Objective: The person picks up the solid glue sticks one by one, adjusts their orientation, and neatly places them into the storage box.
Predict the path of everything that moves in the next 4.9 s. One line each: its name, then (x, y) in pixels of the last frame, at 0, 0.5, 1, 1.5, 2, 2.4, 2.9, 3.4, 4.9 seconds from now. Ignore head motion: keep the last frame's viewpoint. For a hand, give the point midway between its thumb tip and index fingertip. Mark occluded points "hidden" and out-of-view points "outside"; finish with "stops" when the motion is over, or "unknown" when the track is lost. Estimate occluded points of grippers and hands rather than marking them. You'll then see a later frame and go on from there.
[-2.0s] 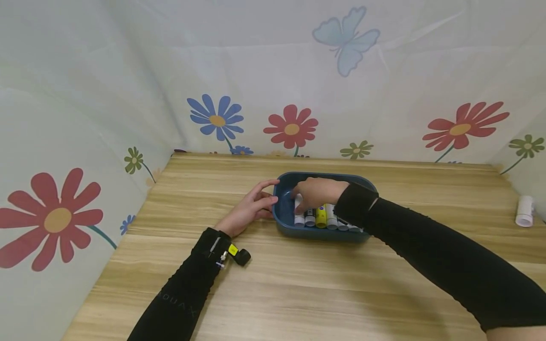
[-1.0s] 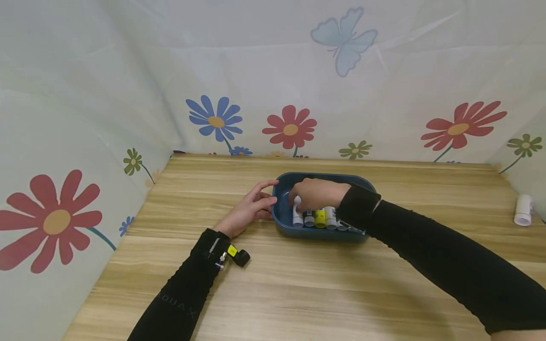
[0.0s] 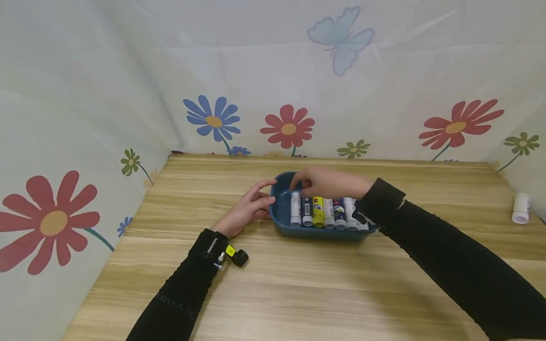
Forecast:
right hand: (299, 193) (313, 173) (333, 163) (343, 161) (365, 149) (391, 141) (428, 137) (461, 134) (535, 162)

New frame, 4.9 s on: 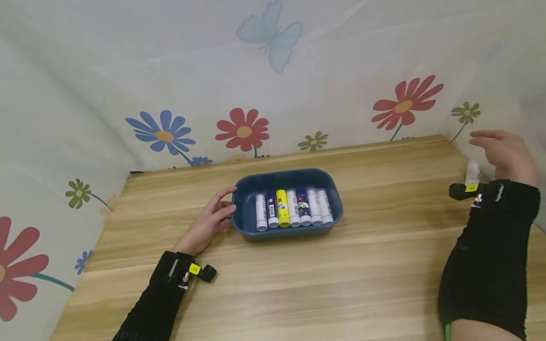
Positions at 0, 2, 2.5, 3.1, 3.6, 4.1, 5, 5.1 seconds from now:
white glue stick: (473, 174) hidden (458, 177) (433, 146) (400, 129) (376, 131) (325, 149) (322, 151)

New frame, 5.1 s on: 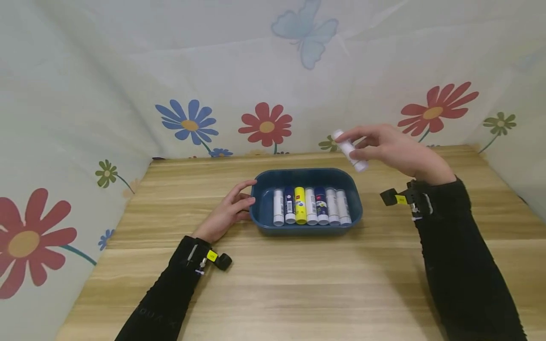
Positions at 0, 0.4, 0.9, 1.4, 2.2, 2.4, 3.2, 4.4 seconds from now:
white glue stick: (350, 151) (317, 166) (305, 177) (288, 189) (281, 195) (279, 198) (267, 207) (263, 206)
right hand: (345, 151) (312, 165) (299, 175) (281, 186) (273, 193) (272, 197) (269, 200) (285, 197)

